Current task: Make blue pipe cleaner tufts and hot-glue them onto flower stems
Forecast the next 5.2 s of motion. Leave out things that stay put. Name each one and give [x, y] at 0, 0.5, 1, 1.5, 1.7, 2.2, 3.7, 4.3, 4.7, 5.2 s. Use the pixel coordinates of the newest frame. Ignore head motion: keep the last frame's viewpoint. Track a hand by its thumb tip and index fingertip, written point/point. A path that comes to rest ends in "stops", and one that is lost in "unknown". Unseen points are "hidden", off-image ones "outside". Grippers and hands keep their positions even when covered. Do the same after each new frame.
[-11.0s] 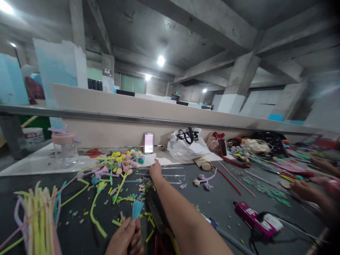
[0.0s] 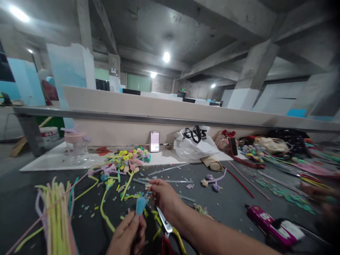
blue pipe cleaner tuft: hidden [151, 221] [153, 213] [150, 214] [152, 215] [151, 213] [147, 211] [144, 212] [148, 215] [150, 217]
right hand: [150, 185]/[150, 181] [151, 235]/[144, 224] [152, 224]/[147, 217] [148, 223]/[144, 220] [149, 224]/[144, 228] [150, 225]/[143, 222] [154, 218]/[152, 203] [154, 226]/[149, 210] [154, 219]/[153, 220] [154, 223]/[154, 226]

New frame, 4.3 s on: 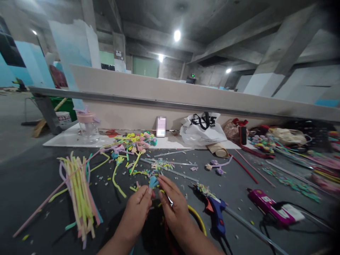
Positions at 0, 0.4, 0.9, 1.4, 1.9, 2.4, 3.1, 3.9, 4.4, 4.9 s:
blue pipe cleaner tuft: [153, 183] [157, 186] [158, 187] [155, 185] [155, 186] [157, 188] stops
left hand: [153, 187]/[152, 200] [155, 192]/[156, 204] [156, 194]/[155, 207] [153, 192]/[154, 203] [152, 192]/[152, 204] [153, 195]/[153, 206] [153, 196]/[152, 208] [150, 197]/[152, 207] stops
right hand: [162, 195]/[157, 181] [162, 189]/[160, 190] [162, 192]/[161, 194] [165, 189]/[160, 185] [165, 190]/[160, 188] [163, 190]/[161, 190] [162, 191]/[160, 194] [162, 192]/[161, 192] [162, 193]/[160, 195] [164, 189]/[161, 190]

